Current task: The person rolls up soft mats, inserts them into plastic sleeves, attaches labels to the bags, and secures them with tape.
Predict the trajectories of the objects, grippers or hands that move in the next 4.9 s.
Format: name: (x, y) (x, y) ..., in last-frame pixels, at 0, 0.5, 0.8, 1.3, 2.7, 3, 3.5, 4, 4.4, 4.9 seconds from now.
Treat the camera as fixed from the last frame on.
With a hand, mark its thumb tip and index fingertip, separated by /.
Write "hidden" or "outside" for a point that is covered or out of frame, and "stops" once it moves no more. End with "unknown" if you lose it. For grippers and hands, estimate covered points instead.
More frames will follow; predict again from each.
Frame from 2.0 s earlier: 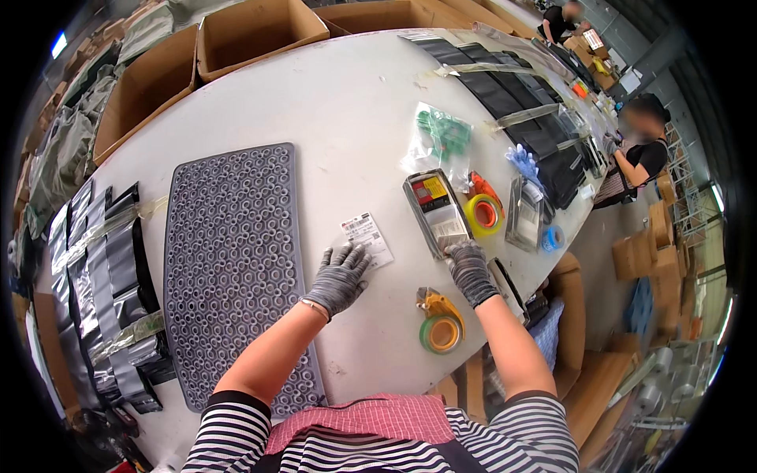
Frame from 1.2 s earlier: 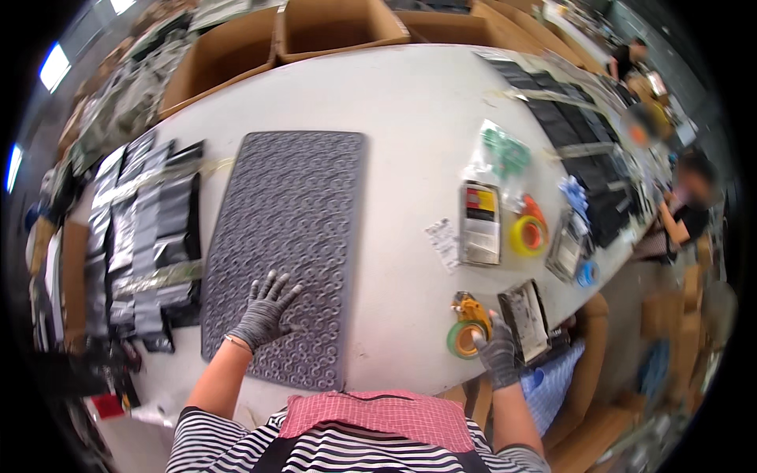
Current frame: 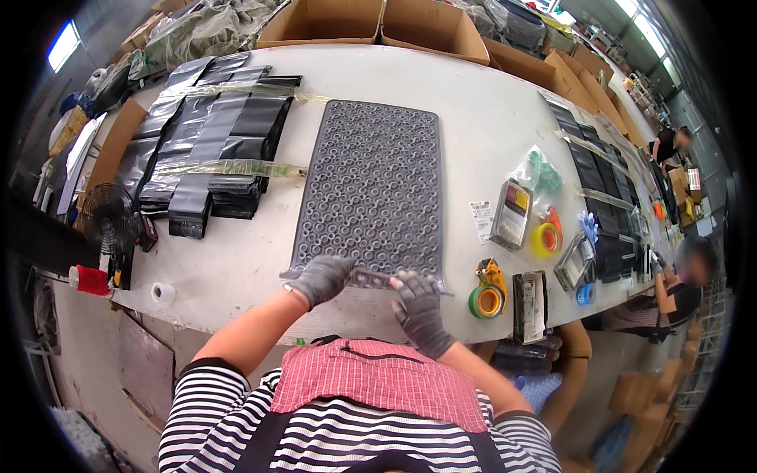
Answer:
gray suction-cup bath mat: (373, 189) (371, 194) (390, 198) (376, 197) (384, 187) (381, 186) (375, 176) (374, 216) (379, 200) (371, 249)
left hand: (352, 275)/(351, 273) (352, 300)/(354, 283) (351, 296)/(346, 286) (327, 299)/(324, 284) (343, 275)/(346, 261) (345, 262)/(346, 249) (359, 231)/(360, 220) (360, 300)/(358, 268) (372, 237)/(372, 212) (357, 310)/(358, 281)
right hand: (394, 304)/(396, 282) (390, 307)/(389, 287) (393, 307)/(396, 295) (392, 307)/(400, 295) (388, 271)/(398, 267) (382, 273)/(385, 256) (378, 254)/(383, 223) (377, 302)/(378, 275) (379, 234)/(386, 225) (374, 302)/(378, 284)

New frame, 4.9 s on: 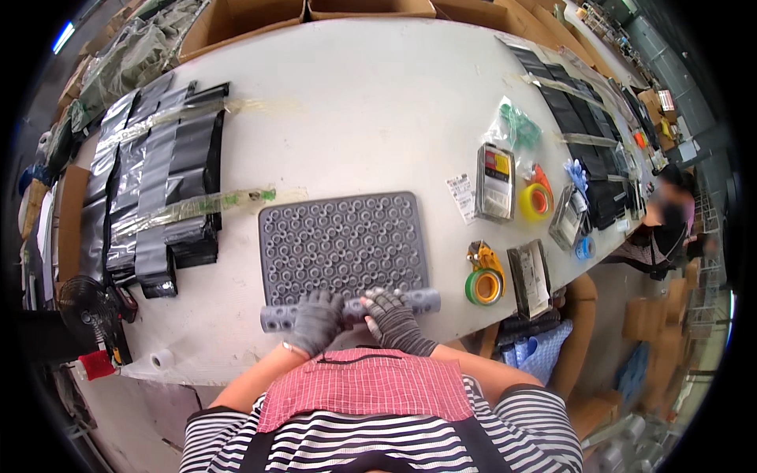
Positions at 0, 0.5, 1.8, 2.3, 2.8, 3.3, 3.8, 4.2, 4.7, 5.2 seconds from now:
gray suction-cup bath mat: (344, 260) (336, 233) (337, 289) (343, 287) (340, 282) (338, 280) (334, 280) stops
orange dispenser with green tape: (483, 276) (483, 276) (483, 276) (483, 276) (479, 270) (366, 241) (364, 240) (365, 247) stops
left hand: (348, 327)/(340, 296) (345, 268)/(329, 224) (258, 296)/(260, 292) (334, 313)/(325, 273) (336, 307)/(325, 268) (337, 302)/(325, 266) (338, 303)/(322, 260) (338, 301)/(326, 264) (346, 358)/(348, 340) (379, 408)/(377, 395)
right hand: (362, 317)/(362, 296) (346, 248)/(354, 218) (396, 286)/(421, 257) (412, 273)/(428, 256) (486, 279)/(497, 270) (382, 237)/(393, 229) (376, 235)/(390, 222) (422, 244)/(431, 232) (438, 362)/(439, 360) (415, 371)/(416, 369)

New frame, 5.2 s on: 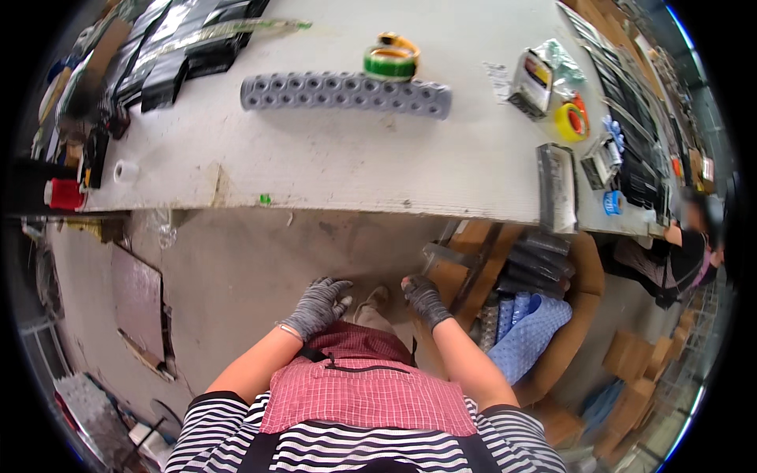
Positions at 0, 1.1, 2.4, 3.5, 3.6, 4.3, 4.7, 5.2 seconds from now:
clear plastic sheet: hidden (409, 131) hidden (362, 280) (352, 259) (381, 146) (388, 131) (393, 234)
left hand: (347, 300)/(349, 282) (321, 328)/(319, 325) (326, 329)/(325, 329) (256, 302)/(267, 289) (231, 303)/(241, 279) (158, 136)/(170, 117) (189, 120)/(196, 108) (197, 126)/(210, 122)
right hand: (403, 281)/(404, 282) (354, 180)/(358, 175) (368, 139)/(372, 136) (377, 287)/(382, 284) (380, 283)/(385, 278) (513, 59)/(500, 63) (564, 68)/(554, 64) (544, 146)/(535, 111)

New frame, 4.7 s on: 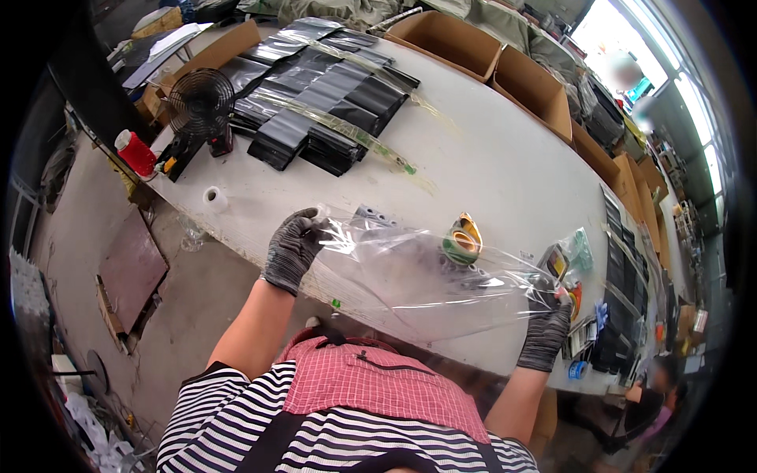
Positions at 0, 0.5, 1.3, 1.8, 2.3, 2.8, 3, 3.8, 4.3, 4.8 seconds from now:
clear plastic sheet: (428, 278) (402, 355) (382, 292) (395, 305) (396, 355) (408, 380) (398, 365) outside outside outside
clear plastic sheet: hidden hidden hidden hidden hidden hidden hidden (540, 408) (458, 403) (459, 405)
left hand: (308, 222)/(315, 213) (302, 217)/(310, 217) (368, 288)/(382, 277) (406, 369)/(435, 345) (444, 382)/(443, 379) (400, 408)/(429, 373) (396, 378)/(403, 361) (527, 409)/(542, 413) (429, 416)/(437, 413) (438, 416)/(437, 411)
right hand: (564, 292)/(559, 286) (523, 349)/(530, 322) (399, 338)/(399, 333) (411, 358)/(413, 357) (430, 396)/(435, 384) (425, 408)/(418, 401) (417, 395)/(418, 385) (400, 458)/(397, 457) outside/(362, 472) outside

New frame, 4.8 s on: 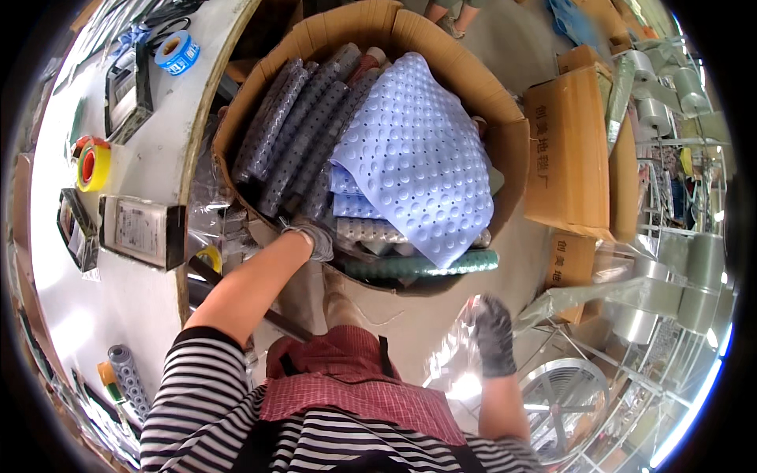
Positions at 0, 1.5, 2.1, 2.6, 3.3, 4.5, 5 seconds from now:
gray suction-cup bath mat: (130, 381) (130, 381) (130, 381) (130, 381) (130, 381) (130, 381) (143, 397)
orange dispenser with green tape: (111, 382) (111, 382) (111, 382) (111, 382) (111, 382) (102, 319) (87, 283)
clear plastic sheet: (455, 352) (41, 344) (81, 339) (91, 353) (93, 337) (89, 366) (89, 365)

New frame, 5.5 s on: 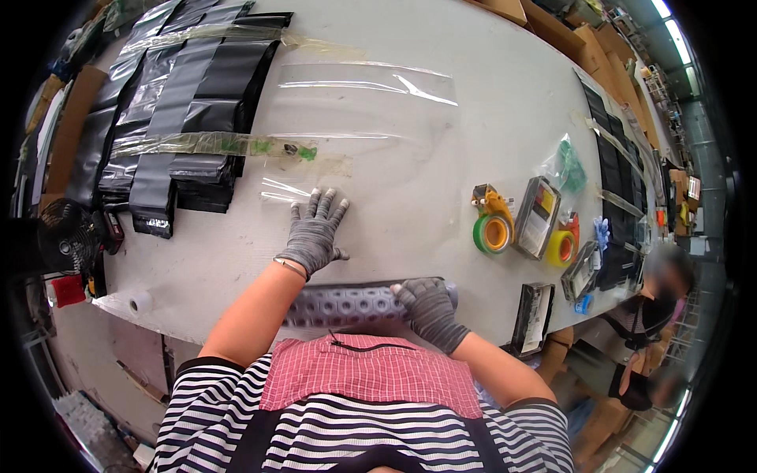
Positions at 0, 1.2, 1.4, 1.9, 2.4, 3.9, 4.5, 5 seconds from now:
gray suction-cup bath mat: (361, 304) (359, 319) (359, 319) (359, 319) (359, 319) (360, 318) (362, 286) (367, 251)
clear plastic sheet: (361, 148) (356, 166) (350, 176) (347, 196) (357, 203) (354, 209) (346, 208) (344, 201)
left hand: (345, 257)/(344, 201) (274, 242)/(269, 238) (270, 255)/(262, 242) (267, 302)/(258, 281) (256, 314)/(253, 294) (308, 332)/(313, 309) (332, 314)/(340, 280) (349, 273)/(351, 238)
right hand: (402, 318)/(396, 286) (451, 253)/(458, 252) (454, 260)/(460, 250) (449, 289)/(450, 287) (450, 296)/(454, 298) (452, 300)/(455, 300) (394, 310)/(390, 270) (385, 273)/(380, 236)

